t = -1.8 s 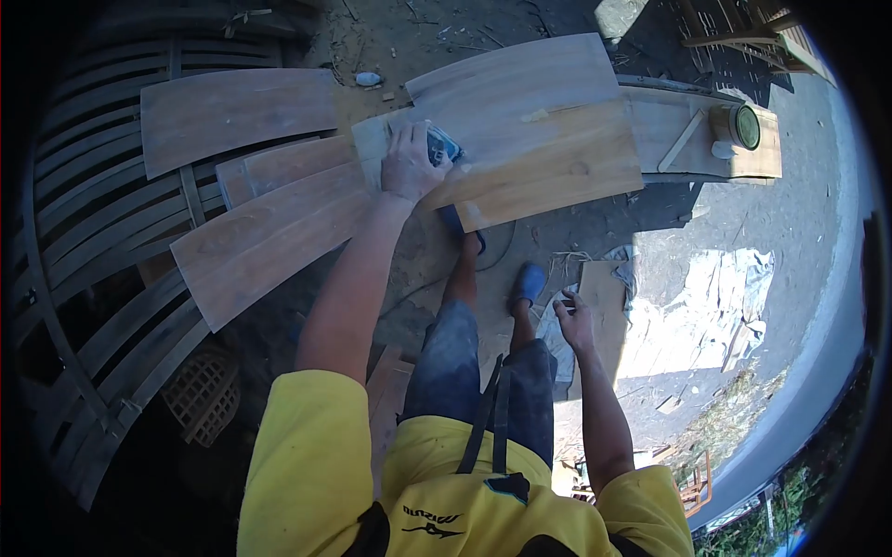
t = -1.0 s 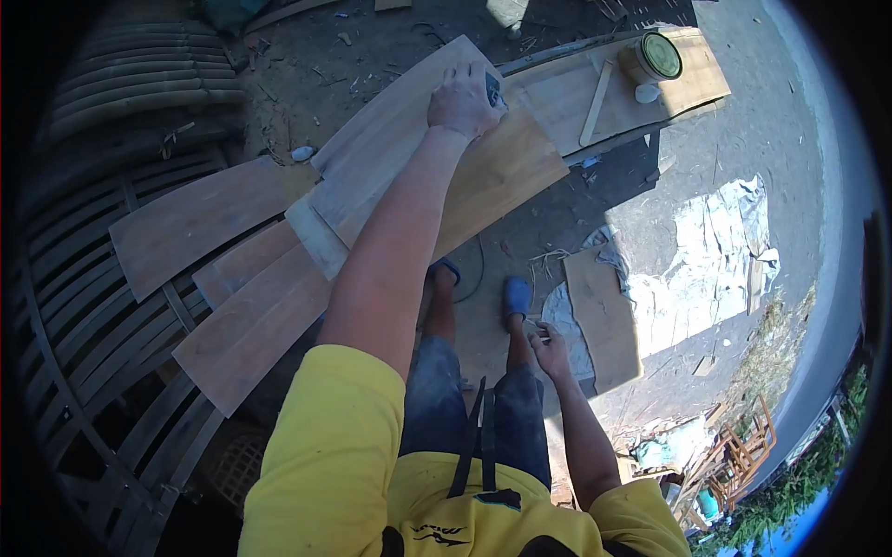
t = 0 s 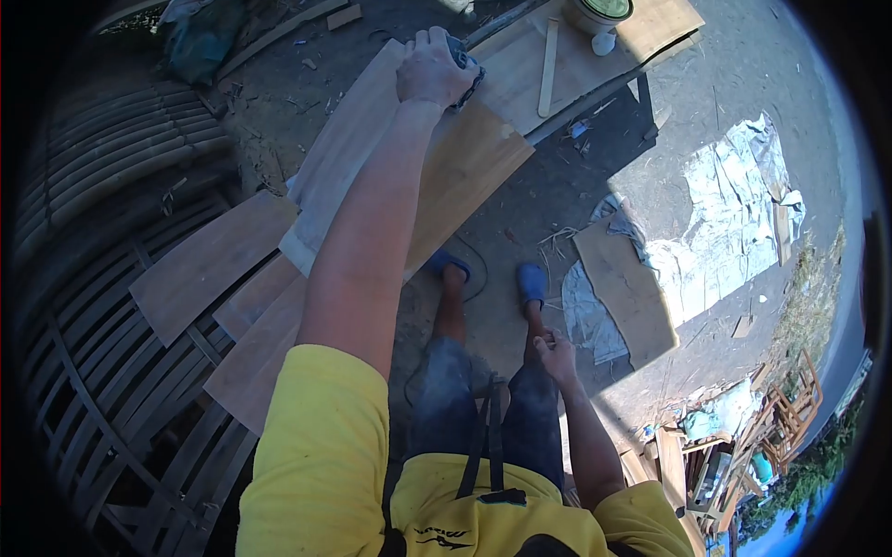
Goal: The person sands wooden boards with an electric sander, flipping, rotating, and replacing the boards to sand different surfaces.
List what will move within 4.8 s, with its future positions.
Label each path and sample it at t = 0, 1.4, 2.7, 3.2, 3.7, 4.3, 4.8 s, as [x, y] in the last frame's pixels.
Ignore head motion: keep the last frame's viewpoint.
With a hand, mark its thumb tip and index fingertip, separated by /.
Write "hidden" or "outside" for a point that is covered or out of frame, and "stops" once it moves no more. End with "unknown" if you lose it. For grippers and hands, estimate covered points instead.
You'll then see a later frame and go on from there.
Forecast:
teal electric sander: [459, 67] [327, 215] [318, 249] [341, 234] [412, 97] [304, 276] [370, 176]
left hand: [473, 67]/[443, 41] [342, 209]/[318, 201] [491, 379]/[455, 372] [459, 387]/[435, 377] [484, 387]/[462, 381] [478, 386]/[457, 381] [476, 387]/[456, 382]
right hand: [537, 340]/[545, 329] [369, 236]/[387, 212] [328, 261]/[298, 227] [352, 248]/[324, 208] [404, 100]/[401, 47] [314, 292]/[284, 261] [376, 186]/[352, 140]

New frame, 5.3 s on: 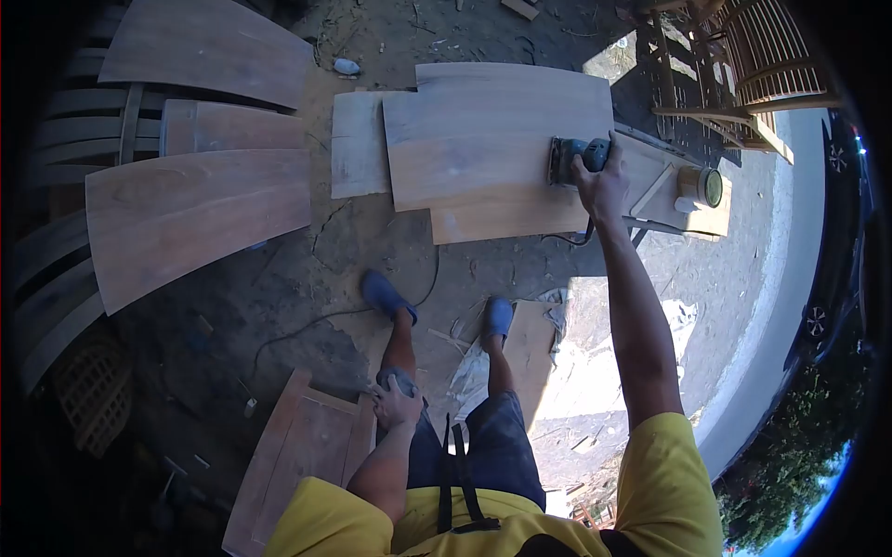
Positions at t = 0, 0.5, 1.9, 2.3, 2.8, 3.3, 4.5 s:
teal electric sander: [577, 160] [393, 181] [610, 180] [438, 173] [506, 158] [604, 143] [569, 140]
right hand: [576, 157]/[612, 127] [387, 200]/[400, 139] [607, 176]/[641, 152] [426, 189]/[453, 134] [496, 175]/[524, 125] [605, 137]/[641, 118] [565, 144]/[594, 107]

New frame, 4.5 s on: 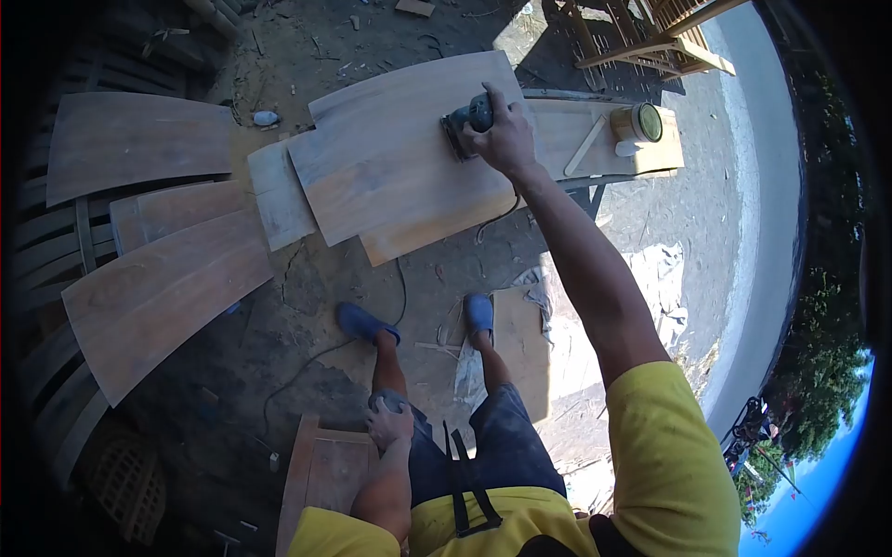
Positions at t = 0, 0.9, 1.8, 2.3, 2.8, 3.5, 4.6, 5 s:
teal electric sander: [468, 125] [539, 152] [425, 198] [519, 144] [290, 205] [292, 149] [371, 83] [313, 97]
right hand: [466, 130]/[484, 84] [538, 152]/[561, 116] [421, 216]/[434, 160] [515, 138]/[547, 108] [288, 225]/[283, 171] [287, 164]/[294, 106] [358, 70]/[392, 35] [293, 94]/[320, 50]

